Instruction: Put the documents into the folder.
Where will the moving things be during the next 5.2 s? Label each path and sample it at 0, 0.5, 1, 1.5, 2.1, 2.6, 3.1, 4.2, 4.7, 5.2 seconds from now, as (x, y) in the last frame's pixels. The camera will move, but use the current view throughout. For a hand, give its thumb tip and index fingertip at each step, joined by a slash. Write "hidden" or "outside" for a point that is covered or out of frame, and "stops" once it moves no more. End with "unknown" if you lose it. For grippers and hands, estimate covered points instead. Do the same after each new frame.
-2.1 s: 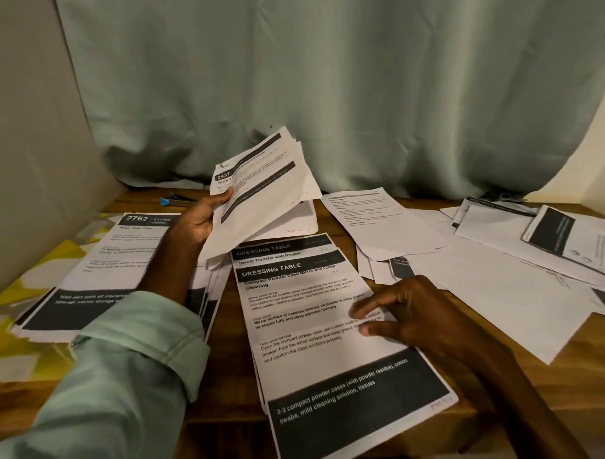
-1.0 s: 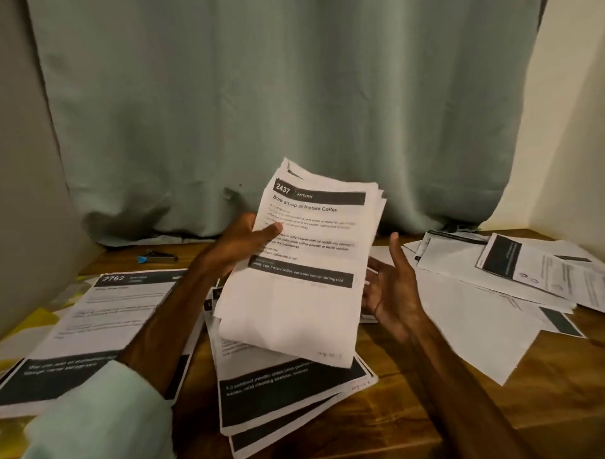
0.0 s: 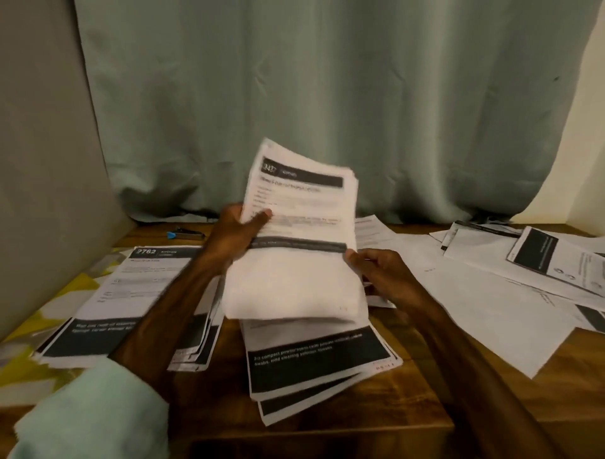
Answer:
paper stack headed 2437 Kitchen: (297, 237) (257, 241) (246, 261) (268, 294) (305, 314) (299, 333) (282, 350) stops
paper stack headed Dressing Table, Compact Powder: (307, 345) (301, 355) (303, 380) (424, 241) (390, 256) (368, 279) (360, 291) (355, 245) (365, 250) (358, 237)
Dressing Table sheet with circled marks: (565, 260) (565, 260) (565, 260) (565, 260) (565, 260) (565, 260) (565, 260) (565, 260) outside (519, 265)
left hand: (270, 213)/(271, 209) (222, 223)/(222, 218) (209, 244)/(209, 237) (241, 270)/(237, 264) (278, 286)/(261, 274) (268, 280)/(247, 290) (311, 271)/(311, 262) (318, 248)/(313, 243) (321, 251)/(322, 246) (317, 240)/(317, 235)
right hand: (347, 252)/(345, 260) (330, 361)/(360, 317) (337, 321)/(356, 314) (458, 280)/(461, 278) (429, 280)/(429, 273) (418, 292)/(417, 289) (413, 312)/(407, 301) (478, 279)/(484, 280) (549, 290)/(560, 271) (488, 270)/(479, 251)

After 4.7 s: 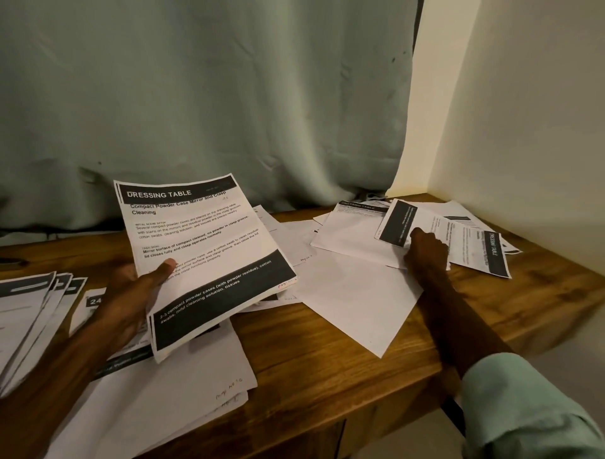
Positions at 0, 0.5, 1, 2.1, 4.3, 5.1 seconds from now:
paper stack headed Dressing Table, Compact Powder: (200, 257) (187, 244) (129, 225) (171, 257) (139, 268) (263, 350)
Dressing Table sheet with circled marks: (446, 238) (377, 241) (254, 313) (260, 305) outside outside
left hand: (172, 260)/(170, 255) (160, 250)/(160, 243) (106, 241)/(103, 234) (132, 259)/(130, 253) (127, 277)/(124, 268) (183, 308)/(183, 318)
right hand: (408, 256)/(414, 238) (352, 250)/(344, 232) (320, 304)/(317, 304) (281, 287)/(286, 291) (89, 268)/(85, 262) (315, 336)/(306, 325)

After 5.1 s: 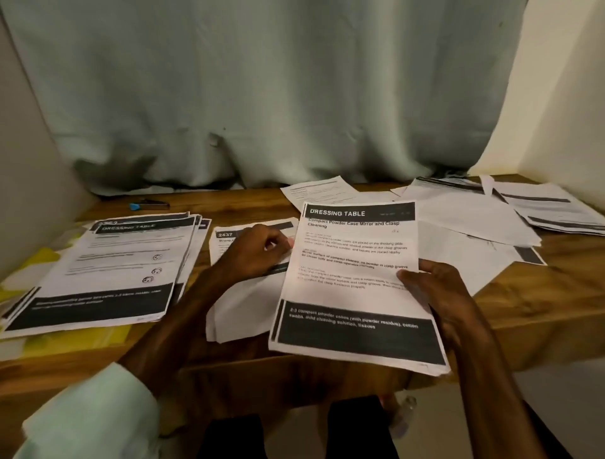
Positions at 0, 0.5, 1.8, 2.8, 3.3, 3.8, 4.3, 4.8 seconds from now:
paper stack headed 2437 Kitchen: (253, 292) (253, 292) (253, 292) (225, 276) (202, 271) (184, 268) (194, 271) (189, 271)
paper stack headed Dressing Table, Compact Powder: (354, 282) (309, 290) (267, 276) (310, 277) (306, 284) (312, 294) (315, 288) (319, 290)
Dressing Table sheet with circled marks: (113, 272) (113, 272) (93, 265) (80, 261) stops
paper stack headed 2762: (189, 256) (189, 256) (176, 243) (120, 216) stops
left hand: (292, 242)/(289, 251) (238, 254)/(229, 225) (171, 259)/(139, 241) (232, 267)/(204, 244) unknown
right hand: (401, 276)/(394, 266) (353, 275)/(341, 264) (310, 255)/(307, 245) (355, 267)/(351, 259) (351, 274)/(346, 268) (345, 273)/(339, 266) (349, 262)/(356, 248) (381, 245)/(384, 233)

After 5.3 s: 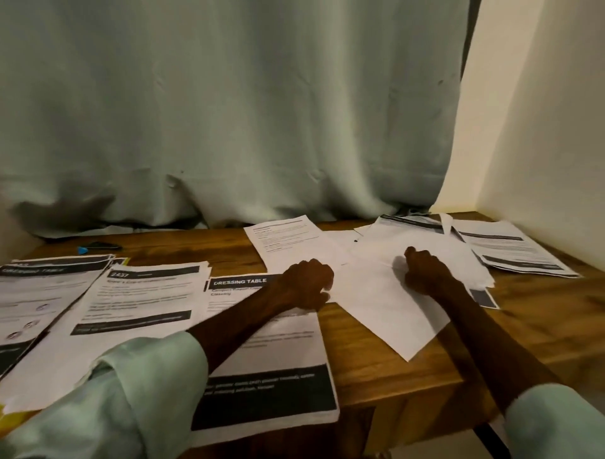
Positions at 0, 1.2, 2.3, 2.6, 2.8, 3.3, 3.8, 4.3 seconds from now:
sheet headed 2945 Bedroom: (435, 246) (402, 230) (335, 229) (303, 206) (298, 199) (308, 208) (274, 203) (294, 193)
left hand: (331, 296)/(328, 286) (331, 289)/(330, 279) (298, 230)/(299, 224) (279, 215)/(277, 212) (284, 214)/(280, 205) (296, 220)/(294, 203) (288, 214)/(278, 199) (166, 181)/(264, 181)
right hand: (408, 278)/(410, 256) (400, 249)/(405, 237) (366, 202)/(363, 204) (347, 248)/(348, 237) (343, 244)/(344, 234) (367, 213)/(368, 209) (335, 229)/(335, 224) (350, 214)/(347, 217)

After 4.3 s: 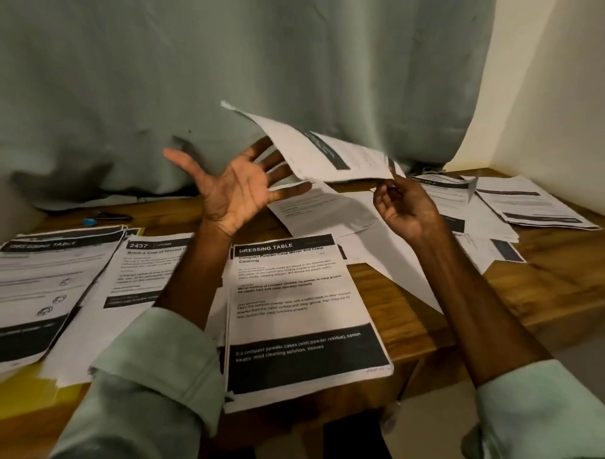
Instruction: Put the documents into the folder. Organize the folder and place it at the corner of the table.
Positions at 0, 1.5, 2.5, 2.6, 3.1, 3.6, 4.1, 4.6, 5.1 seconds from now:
sheet headed 2945 Bedroom: (317, 151) (144, 277) (157, 290) stops
sheet headed Living Room: (402, 256) (402, 256) (402, 256) (425, 252) (446, 210) (394, 172) (376, 176) (346, 179) (280, 156)
left hand: (188, 139)/(295, 137) (117, 258)/(112, 245) (353, 266)/(352, 254) (354, 265)/(354, 255) (353, 262)/(353, 256) (352, 183)/(356, 185) (324, 176)/(321, 164) (302, 175)/(298, 164) (190, 142)/(243, 150)
right hand: (384, 173)/(379, 175) (256, 224)/(247, 222) (386, 279)/(404, 251) (389, 277)/(404, 252) (460, 226)/(466, 213) (425, 196)/(424, 191) (424, 214)/(421, 200) (411, 209)/(407, 199) (340, 174)/(338, 165)

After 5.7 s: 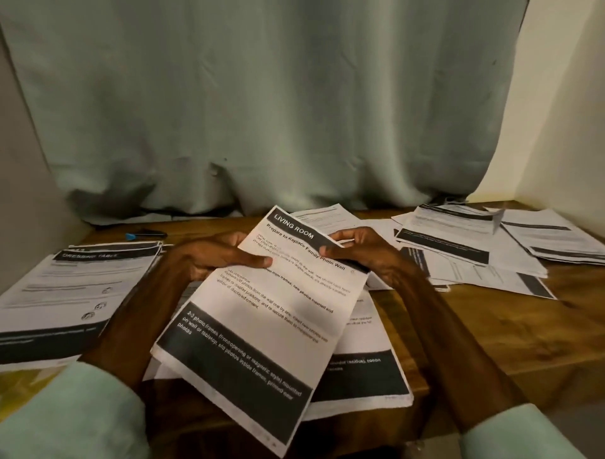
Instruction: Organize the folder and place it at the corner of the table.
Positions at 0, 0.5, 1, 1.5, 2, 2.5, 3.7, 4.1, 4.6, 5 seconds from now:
sheet headed Living Room: (267, 317) (277, 243) (321, 215) (330, 229) stops
printed sheet with dark bands: (468, 273) (468, 273) (468, 273) (468, 273) (496, 266) (497, 267) (502, 277) (509, 279) (496, 258) (501, 256)
left hand: (267, 265)/(280, 256) (248, 224)/(244, 223) (305, 238)/(304, 233) (336, 245)/(316, 227) (359, 250)/(343, 254) (347, 253)/(340, 252) (351, 250)/(342, 250) (351, 249)/(342, 251) stops
right hand: (322, 251)/(322, 244) (322, 262)/(323, 260) (370, 232)/(371, 239) (385, 291)/(389, 259) (398, 276)/(394, 254) (394, 287)/(396, 262) (395, 282)/(398, 258) (396, 271)/(403, 258) (424, 261)/(425, 255) (449, 256)/(451, 252)

